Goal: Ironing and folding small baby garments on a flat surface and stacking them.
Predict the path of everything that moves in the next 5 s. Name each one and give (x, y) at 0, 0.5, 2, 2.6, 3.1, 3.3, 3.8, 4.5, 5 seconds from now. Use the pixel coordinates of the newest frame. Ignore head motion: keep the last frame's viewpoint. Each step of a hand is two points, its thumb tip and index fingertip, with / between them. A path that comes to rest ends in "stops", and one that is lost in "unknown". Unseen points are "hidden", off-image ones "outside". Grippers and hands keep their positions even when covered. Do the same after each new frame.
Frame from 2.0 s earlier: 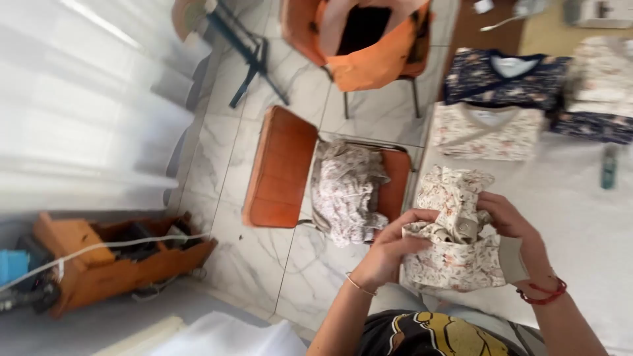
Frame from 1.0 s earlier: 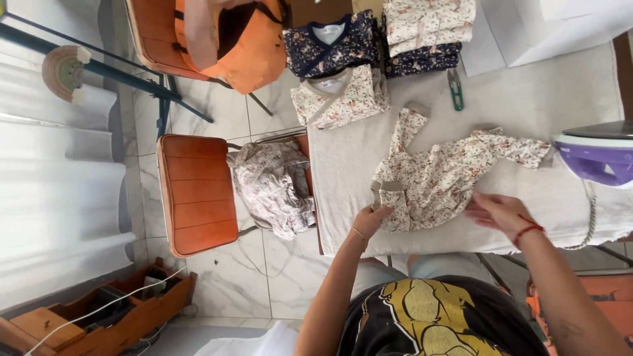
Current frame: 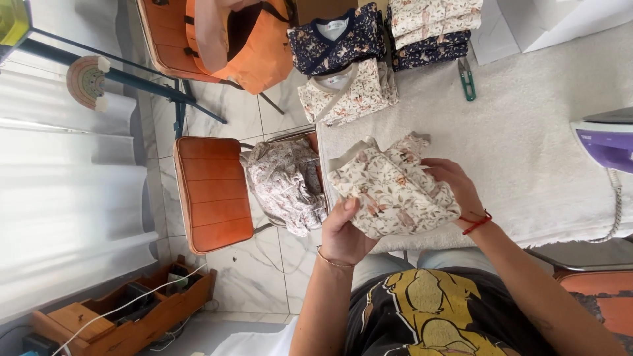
cream floral baby romper: (396, 190) (372, 195) (423, 172) (421, 172) (422, 172) (420, 171) (419, 173) (422, 180) (437, 183)
left hand: (353, 203)/(374, 165) (314, 210)/(345, 172) (354, 207)/(341, 201) (343, 248)/(345, 246) (353, 215)/(341, 215) (354, 214)/(346, 217) (347, 214)/(343, 221) (348, 225)/(345, 225) (436, 216)/(425, 181)
right hand: (425, 183)/(417, 170) (430, 193)/(441, 173) (548, 184)/(558, 180) (535, 188)/(547, 185) (546, 184)/(558, 186) (534, 186)/(543, 185) (553, 191)/(557, 189) (559, 208)/(569, 201) (574, 211)/(574, 208)

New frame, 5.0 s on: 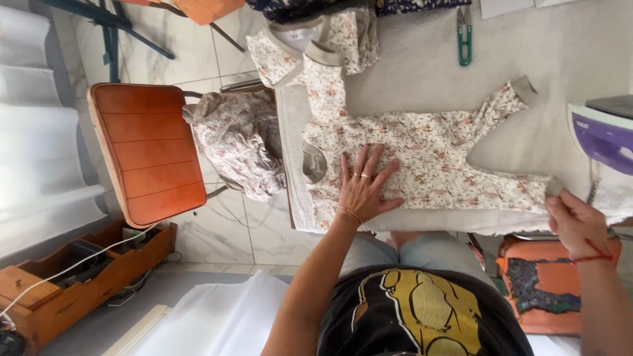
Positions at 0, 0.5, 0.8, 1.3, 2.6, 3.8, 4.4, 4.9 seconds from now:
cream floral baby romper: (410, 158) (402, 160) (405, 158) (397, 157) (371, 145) (409, 128) (397, 147) (409, 148)
purple and white iron: (603, 134) (603, 134) (603, 134) (492, 217) (472, 178) (315, 142) (338, 200) (339, 192)
left hand: (405, 200)/(397, 160) (491, 231)/(513, 192) (510, 235)/(549, 221) (321, 182)/(317, 176) (486, 115)/(492, 114) (316, 102)/(312, 104) (305, 193)/(301, 197) (286, 202)/(284, 203)
right hand: (548, 199)/(548, 195) (553, 193)/(559, 185) (620, 172)/outside (529, 237)/(513, 217) (422, 198)/(419, 194) (344, 155)/(353, 151) (378, 217)/(389, 206) (373, 194)/(392, 193)

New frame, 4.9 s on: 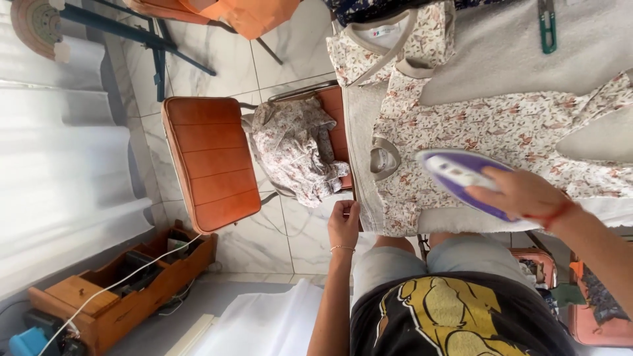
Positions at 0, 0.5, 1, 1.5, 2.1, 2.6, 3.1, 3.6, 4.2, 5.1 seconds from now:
cream floral baby romper: (485, 129) (485, 129) (485, 129) (485, 129) (534, 169) (517, 173) (519, 174) (521, 172) (517, 174) (528, 153)
purple and white iron: (467, 181) (466, 189) (598, 201) (601, 201) (507, 152) (507, 145) (505, 148) (506, 147) (509, 146) (593, 101)
left hand: (358, 204)/(355, 206) (401, 158)/(400, 159) (421, 177)/(419, 178) (496, 131)/(488, 129) outside outside outside outside outside (512, 77)/(511, 69)
right hand: (465, 190)/(479, 189) (469, 189)/(465, 204) outside/(616, 200) outside/(615, 201) (533, 141)/(514, 155) (536, 139)/(514, 151) (537, 139)/(516, 150) (537, 140)/(517, 148) (542, 136)/(521, 145) outside/(625, 87)

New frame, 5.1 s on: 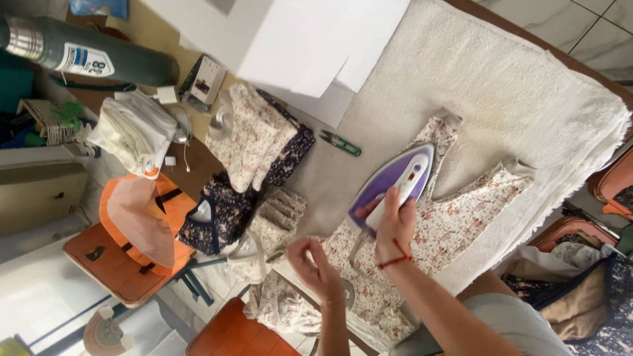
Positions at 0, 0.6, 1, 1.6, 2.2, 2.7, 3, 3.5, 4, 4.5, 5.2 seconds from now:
cream floral baby romper: (427, 232) (427, 232) (427, 232) (394, 249) (408, 273) (345, 224) (406, 239) (408, 242) (405, 226) (384, 253) (383, 256)
purple and white iron: (396, 188) (372, 244) (493, 112) (522, 50) (510, 63) stops
left hand: (318, 241)/(313, 236) (343, 293)/(327, 283) (317, 271)/(302, 272) (329, 279)/(327, 291) outside outside (394, 342)/(401, 345) (407, 345)/(404, 343) (372, 315)/(377, 323) (372, 312)/(369, 314) (376, 328)/(379, 323)
right hand: (397, 183)/(386, 194) (349, 260)/(359, 265) (513, 174)/(503, 133) (572, 44)/(551, 40) (424, 188)/(420, 177) (535, 126)/(514, 134) (525, 189)/(526, 201) (530, 189)/(531, 195) (513, 167)/(527, 153) (406, 275)/(399, 262) (413, 282)/(422, 285)

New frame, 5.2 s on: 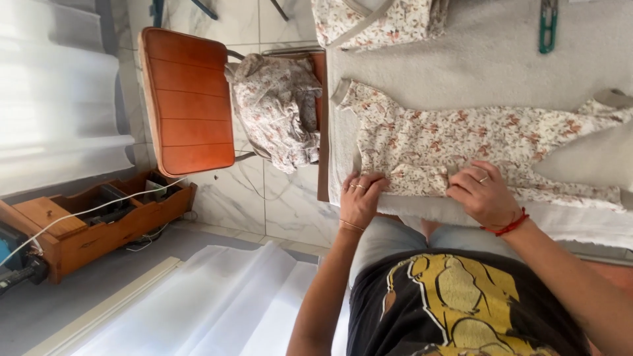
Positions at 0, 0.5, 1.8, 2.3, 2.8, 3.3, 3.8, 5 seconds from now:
cream floral baby romper: (460, 143) (476, 136) (480, 164) (490, 163) (498, 153) (505, 160) (482, 163) (487, 172)
left hand: (381, 183)/(388, 182) (391, 193)/(395, 168) (371, 151)/(356, 158) (388, 159)/(389, 157) (389, 151)/(381, 145) (405, 143)/(388, 139) (608, 161)/(609, 139) (474, 185)/(443, 159)
right hand: (456, 183)/(456, 191) (460, 194)/(458, 163) (627, 153)/(611, 147) (580, 159)/(572, 151) (435, 171)/(440, 148) (448, 161)/(463, 139) (600, 197)/(588, 207) (487, 173)/(473, 162)

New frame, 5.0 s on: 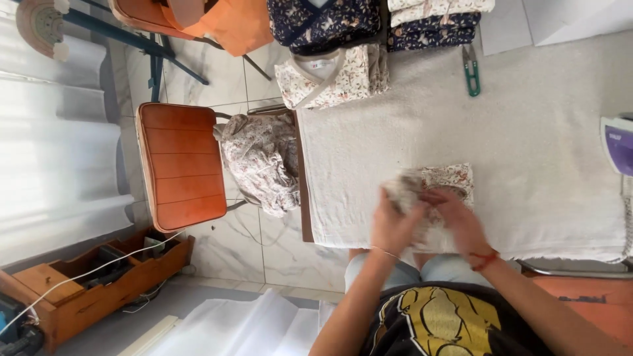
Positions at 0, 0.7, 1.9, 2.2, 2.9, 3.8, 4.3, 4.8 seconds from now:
cream floral baby romper: (435, 198) (447, 200) (453, 169) outside outside hidden hidden hidden
cream floral baby garment: (259, 163) (259, 163) (259, 163) (259, 163) (259, 163) (247, 162) (212, 199) (293, 270)
left hand: (426, 210)/(400, 190) (438, 193)/(439, 171) (445, 153)/(421, 153) outside (377, 22)/(372, 0) (242, 171)/(242, 175) (221, 226)/(217, 227) (222, 291)/(230, 266)
right hand: (439, 199)/(429, 189) (483, 227)/(494, 234) (480, 164)/(469, 150) outside outside (260, 234)/(258, 236) (254, 219)/(249, 172) (348, 267)/(378, 244)

